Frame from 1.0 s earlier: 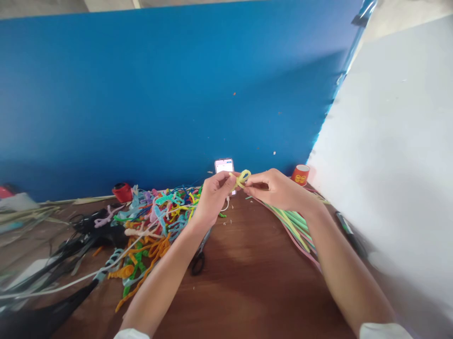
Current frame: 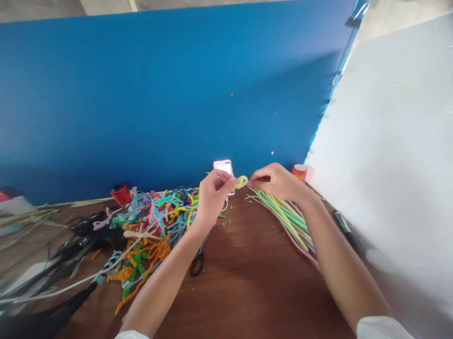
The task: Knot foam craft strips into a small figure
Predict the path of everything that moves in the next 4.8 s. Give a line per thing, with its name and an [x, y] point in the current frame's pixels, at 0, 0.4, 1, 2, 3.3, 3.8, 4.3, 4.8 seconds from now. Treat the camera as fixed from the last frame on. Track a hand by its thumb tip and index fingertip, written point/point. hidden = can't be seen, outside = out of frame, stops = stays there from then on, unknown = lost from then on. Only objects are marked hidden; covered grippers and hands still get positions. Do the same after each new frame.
yellow pipe-cleaner figure: [237, 184] [235, 183] [235, 183] [236, 183] [231, 188] [212, 201] [213, 207] [237, 180]
right hand: [245, 186]/[253, 192] [245, 183]/[256, 192] [242, 184]/[236, 181] [241, 184]/[241, 186] [245, 186]/[240, 190] [231, 198]/[226, 203] [231, 203]/[226, 208] [249, 181]/[245, 185]

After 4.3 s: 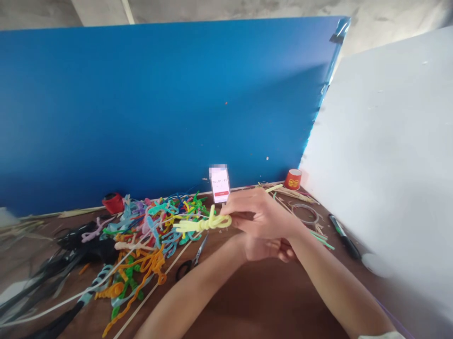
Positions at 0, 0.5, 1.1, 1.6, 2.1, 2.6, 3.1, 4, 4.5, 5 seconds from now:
yellow pipe-cleaner figure: [207, 223] [231, 194] [235, 194] [234, 199] [234, 198] [236, 194] [229, 182] [231, 191] [232, 185] [230, 194]
right hand: [226, 218]/[221, 223] [244, 193]/[240, 197] [247, 190]/[240, 197] [246, 192]/[241, 205] [246, 191]/[239, 203] [243, 195]/[242, 201] [240, 192]/[237, 197] [241, 193]/[240, 199] stops

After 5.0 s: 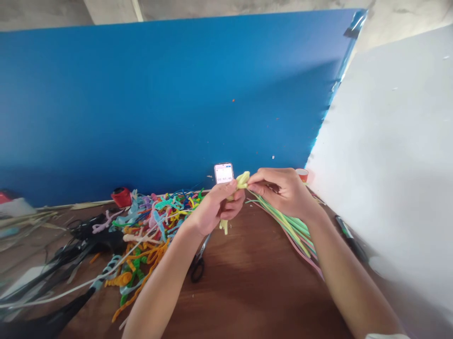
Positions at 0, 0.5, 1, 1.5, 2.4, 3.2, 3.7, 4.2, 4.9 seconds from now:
yellow pipe-cleaner figure: [238, 186] [247, 207] [245, 189] [237, 177] [245, 188] [259, 209] [247, 186] [248, 179] [247, 193]
left hand: [241, 179]/[234, 200] [251, 200]/[234, 221] [246, 185]/[234, 204] [239, 171]/[233, 194] [249, 183]/[235, 205] [263, 201]/[241, 220] [249, 179]/[248, 193] [247, 185]/[248, 190] [253, 184]/[256, 196]
right hand: [249, 187]/[247, 190] [248, 201]/[256, 204] [250, 186]/[251, 193] [248, 186]/[252, 186] [257, 182]/[258, 190] [259, 205]/[264, 213] [253, 190]/[260, 198] [250, 187]/[258, 194] [254, 186]/[253, 188]

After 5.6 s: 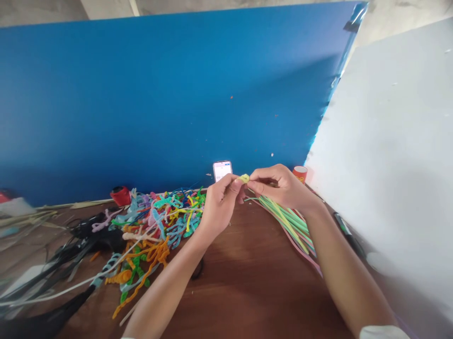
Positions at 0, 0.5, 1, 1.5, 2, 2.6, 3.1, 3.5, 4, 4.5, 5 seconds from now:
yellow pipe-cleaner figure: [243, 179] [242, 186] [237, 189] [240, 182] [241, 179] [239, 197] [241, 181] [247, 184] [244, 198] [242, 178] [237, 194]
left hand: [243, 179]/[247, 191] [240, 177]/[245, 198] [242, 177]/[241, 191] [242, 188]/[243, 177] [239, 182]/[241, 180] [248, 189]/[247, 193] [244, 185]/[242, 185] [250, 183]/[251, 197] [250, 182]/[254, 199] [242, 185]/[240, 184] [245, 184]/[243, 193]
right hand: [247, 186]/[251, 196] [246, 189]/[247, 190] [245, 188]/[240, 185] [247, 186]/[242, 181] [246, 186]/[242, 184] [247, 188]/[243, 188] [245, 181]/[247, 185] [251, 191]/[254, 191] [251, 189]/[251, 189] [244, 179]/[246, 181] [244, 189]/[245, 183]

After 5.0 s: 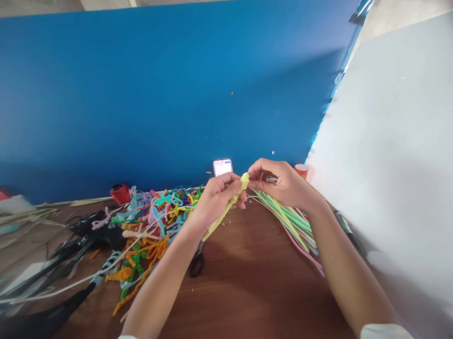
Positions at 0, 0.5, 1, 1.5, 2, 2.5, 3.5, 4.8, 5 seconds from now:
yellow pipe-cleaner figure: [239, 190] [241, 186] [245, 175] [241, 185] [240, 189] [239, 192] [243, 182] [242, 179] [242, 178]
left hand: [248, 180]/[245, 190] [250, 180]/[248, 186] [241, 183]/[241, 185] [240, 180]/[244, 182] [242, 179]/[248, 182] [248, 183]/[250, 191] [250, 182]/[251, 192] [241, 188]/[244, 193] [242, 186]/[245, 192]
right hand: [246, 186]/[247, 180] [245, 184]/[246, 184] [242, 182]/[245, 180] [244, 183]/[240, 180] [248, 178]/[236, 169] [246, 180]/[241, 179] [247, 181]/[241, 181] [245, 182]/[243, 184] [244, 181]/[245, 183]

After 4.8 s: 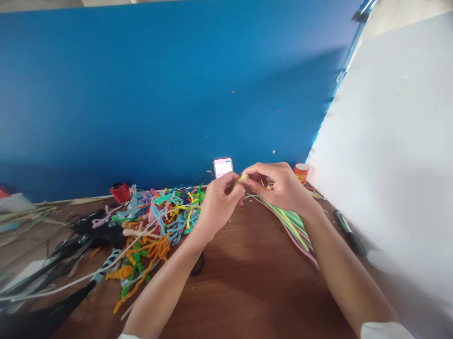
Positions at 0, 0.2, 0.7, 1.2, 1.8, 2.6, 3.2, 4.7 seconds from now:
right hand: [245, 182]/[243, 184] [245, 181]/[245, 183] [248, 176]/[253, 181] [246, 180]/[248, 181] [246, 178]/[250, 181] [245, 179]/[249, 183] [250, 165]/[250, 168] [254, 174]/[248, 165]

